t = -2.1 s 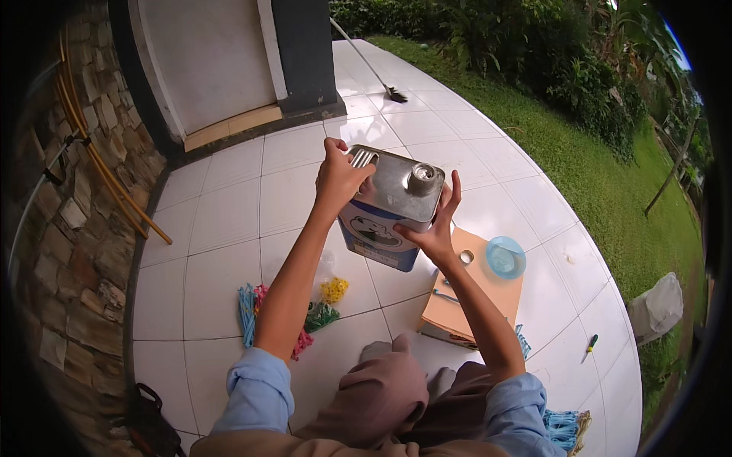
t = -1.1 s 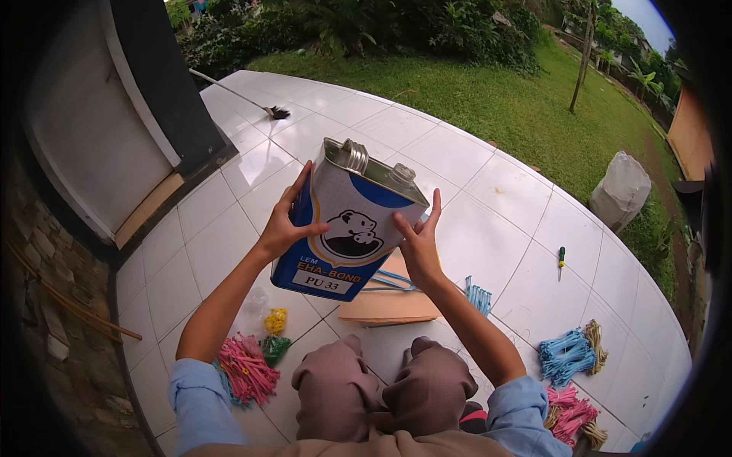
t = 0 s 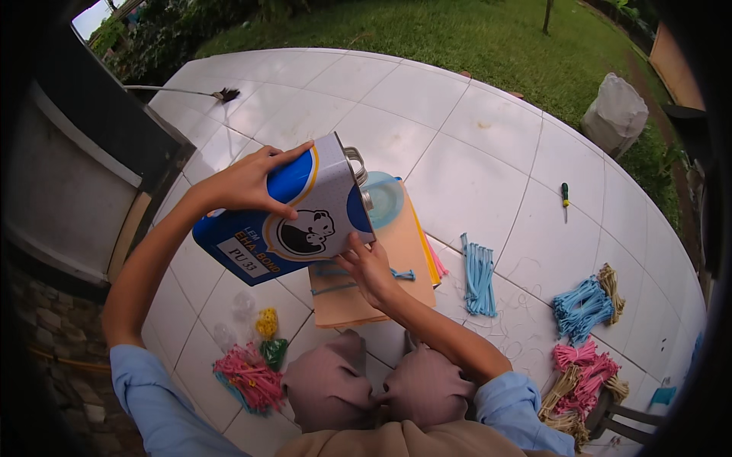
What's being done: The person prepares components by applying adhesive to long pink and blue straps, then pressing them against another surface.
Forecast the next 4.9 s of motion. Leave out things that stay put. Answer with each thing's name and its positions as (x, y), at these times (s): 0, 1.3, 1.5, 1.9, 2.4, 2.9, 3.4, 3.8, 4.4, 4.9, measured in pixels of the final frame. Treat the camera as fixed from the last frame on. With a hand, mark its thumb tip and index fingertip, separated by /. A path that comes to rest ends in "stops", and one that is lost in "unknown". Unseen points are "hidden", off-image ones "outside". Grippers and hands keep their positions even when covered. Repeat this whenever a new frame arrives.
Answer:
blue and white metal adhesive can: (292, 214) (281, 209) (281, 213) (270, 214) (173, 216) (231, 270) (262, 273) (268, 264) (268, 265) (260, 269)
left hand: (293, 224)/(307, 143) (282, 219)/(290, 137) (274, 226)/(278, 142) (248, 250)/(215, 172) (194, 251)/(164, 223) (250, 301)/(207, 279) (274, 304)/(241, 279) (278, 295)/(249, 269) (279, 296)/(248, 269) (245, 300)/(220, 290)
right hand: (352, 231)/(350, 224) (346, 222)/(347, 214) (344, 221)/(345, 213) (318, 214)/(350, 189) (179, 175)/(214, 118) (240, 246)/(253, 223) (282, 259)/(291, 238) (285, 254)/(295, 231) (278, 246)/(276, 228) (277, 194)/(263, 181)

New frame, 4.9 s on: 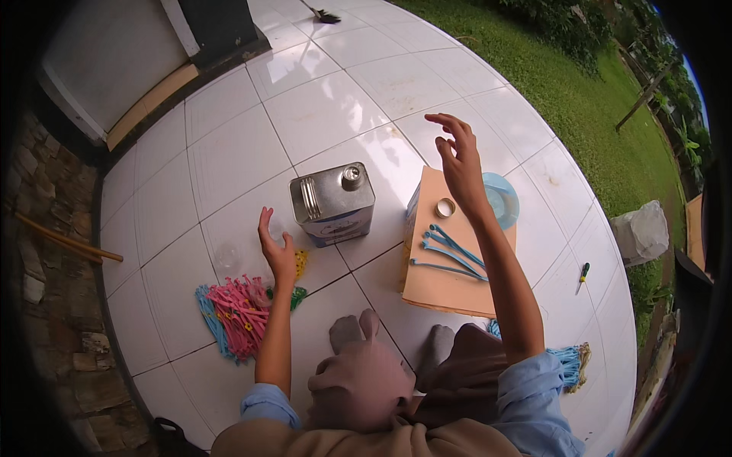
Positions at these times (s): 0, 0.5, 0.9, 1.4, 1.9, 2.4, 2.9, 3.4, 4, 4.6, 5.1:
small round metal cap: (445, 208) (442, 204) (455, 184) (357, 169) stops
pair of blue sandal straps: (453, 254) (453, 254) (453, 254) (453, 254) (453, 254) (453, 254) (479, 252) (520, 241) (579, 357) (580, 300) (522, 251)
left hand: (297, 230)/(273, 206) (446, 217)/(444, 191) (455, 199)/(453, 172) (342, 169)/(337, 162) (354, 170)/(346, 166) (468, 254)/(468, 242) (469, 237)/(468, 227) (509, 252)/(501, 231) (542, 313)/(551, 268) (527, 265)/(526, 255) (478, 251)/(485, 244)
right hand: (440, 146)/(431, 124) (480, 223)/(476, 206) (461, 186)/(474, 164) (355, 177)/(357, 138) (359, 179)/(358, 141) (513, 238)/(514, 223) (484, 263)/(492, 241) (515, 254)/(531, 228) (581, 323)/(621, 284) (574, 283)/(620, 247) (522, 244)/(547, 216)

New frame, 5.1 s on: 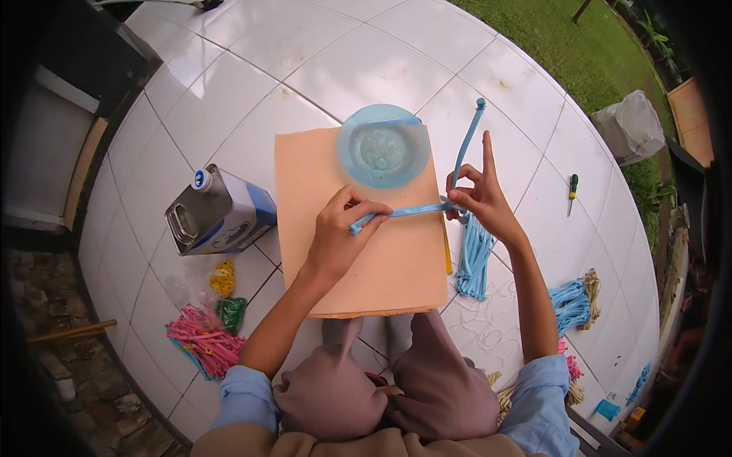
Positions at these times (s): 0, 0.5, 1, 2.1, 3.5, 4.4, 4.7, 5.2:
pair of blue sandal straps: (444, 207) (443, 213) (442, 212) (428, 213) (424, 216) (446, 212) (490, 203) (520, 191)
left hand: (381, 220)/(387, 209) (380, 217)/(387, 209) (382, 215)/(389, 208) (383, 214)/(391, 206) (382, 216)/(387, 212) (391, 219)/(391, 214) (389, 218)/(323, 158) (619, 319)/(638, 325)
right hand: (450, 192)/(486, 137) (443, 190)/(476, 141) (443, 189)/(470, 141) (430, 193)/(400, 163) (449, 214)/(427, 205) (452, 196)/(474, 175) (526, 241)/(558, 186) (653, 221)/(648, 142)

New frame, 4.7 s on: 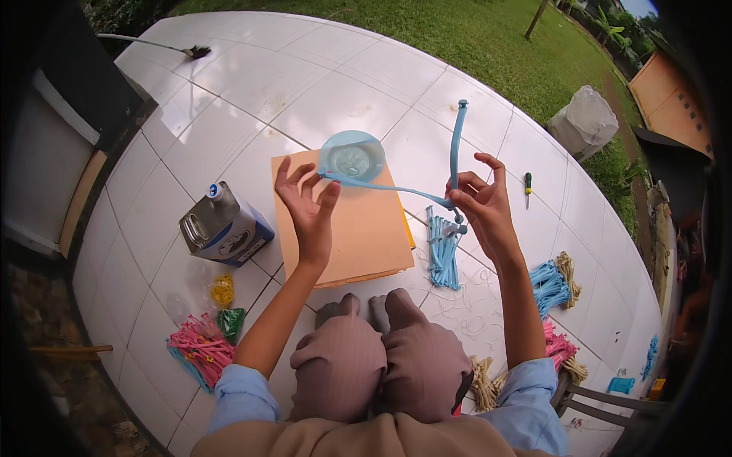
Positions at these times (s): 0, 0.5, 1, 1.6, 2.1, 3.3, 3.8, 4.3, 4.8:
pair of blue sandal straps: (446, 202) (491, 226) (471, 251) (443, 215) (405, 203) (394, 203) (393, 209) (392, 201) (387, 202)
left hand: (355, 190)/(312, 158) (490, 179)/(493, 167) (470, 220)/(471, 233) (380, 199)/(376, 199) (354, 209)/(348, 207) (350, 208)/(343, 206) unknown
right hand: (450, 191)/(472, 157) (501, 130)/(503, 97) (512, 224)/(496, 182) (456, 170)/(440, 155) (405, 164)/(397, 166) (411, 211)/(385, 201) (415, 214)/(385, 205) (412, 189)/(380, 171) (398, 179)/(369, 171)

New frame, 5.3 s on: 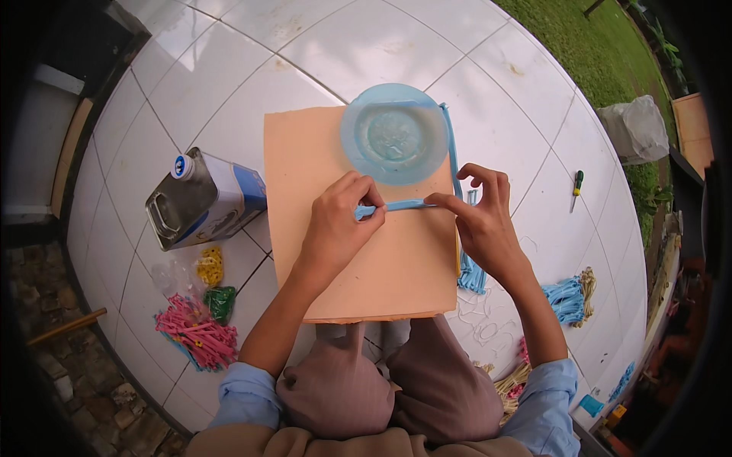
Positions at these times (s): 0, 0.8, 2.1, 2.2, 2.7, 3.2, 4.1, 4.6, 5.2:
pair of blue sandal straps: (429, 203) (446, 204) (222, 307) (245, 278) (251, 255) (264, 262) stops
pair of blue sandal straps: hidden hidden hidden hidden hidden hidden (481, 240) (498, 238) (585, 240)
left hand: (378, 209)/(371, 204) (381, 210)/(372, 205) (221, 251)/(228, 246) (246, 235)/(249, 232) (233, 230)/(228, 225) (243, 244)/(235, 236) (480, 245)/(483, 231) (481, 238)/(491, 215) (577, 239)/(562, 229)
right hand: (464, 215)/(436, 204) (457, 190)/(472, 168) (250, 283)/(257, 258) (266, 262)/(275, 240) (268, 214)/(289, 188) (269, 240)/(281, 217) (477, 245)/(493, 228) (507, 248)/(532, 233) (623, 287)/(613, 273)

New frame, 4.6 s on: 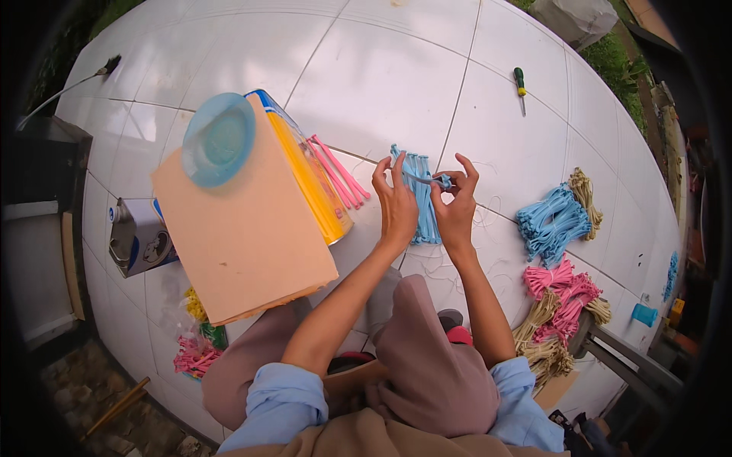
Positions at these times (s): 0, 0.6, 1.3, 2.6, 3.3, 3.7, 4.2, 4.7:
pair of blue sandal straps: (421, 179) (482, 134) (401, 351) (340, 376) (285, 290) (294, 224) (284, 175) (279, 172)
left hand: (407, 187)/(403, 158) (460, 138)/(437, 136) (354, 376)/(342, 331) (165, 263)/(242, 309) (140, 290)/(142, 212) (205, 230)/(195, 228) (225, 220)/(237, 195) (225, 220)/(236, 193)
right hand: (435, 186)/(458, 157) (598, 176)/(584, 162) (389, 368)/(577, 229) (485, 238)/(562, 175) (336, 297)/(360, 209) (345, 242)/(290, 162) (309, 168)/(297, 125) (304, 173)/(305, 132)

